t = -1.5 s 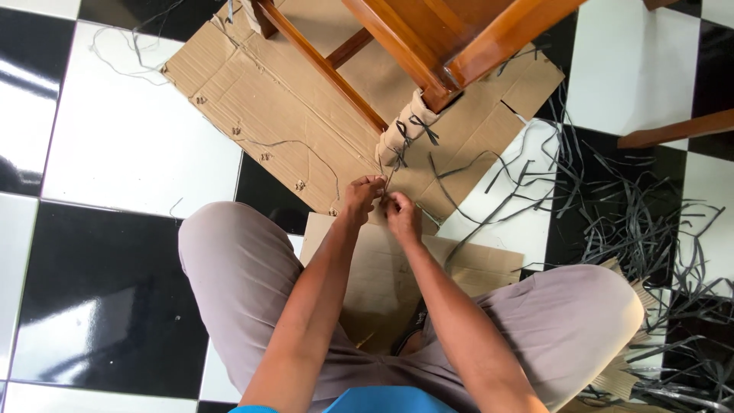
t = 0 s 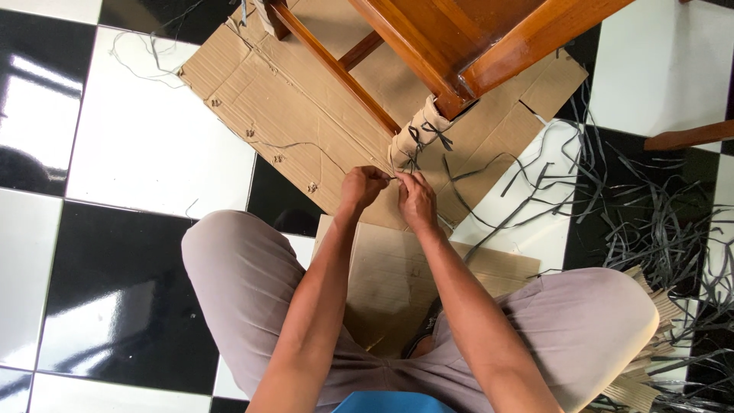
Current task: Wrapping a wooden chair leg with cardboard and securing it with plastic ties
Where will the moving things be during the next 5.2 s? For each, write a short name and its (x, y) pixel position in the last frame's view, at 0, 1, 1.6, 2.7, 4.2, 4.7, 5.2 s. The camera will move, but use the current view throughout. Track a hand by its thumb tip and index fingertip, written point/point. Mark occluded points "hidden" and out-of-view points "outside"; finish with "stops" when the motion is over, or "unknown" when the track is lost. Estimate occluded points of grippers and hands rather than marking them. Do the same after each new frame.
left hand: (386, 186)/(387, 180) (390, 165)/(394, 170) (386, 185)/(384, 186) (369, 161)/(365, 168) (391, 162)/(392, 170) (388, 167)/(388, 167) (390, 170)/(392, 170)
right hand: (399, 182)/(394, 175) (397, 177)/(395, 174) (398, 184)/(392, 179) (419, 172)/(418, 170) (396, 174)/(393, 166) (391, 179)/(386, 177) (394, 172)/(394, 168)

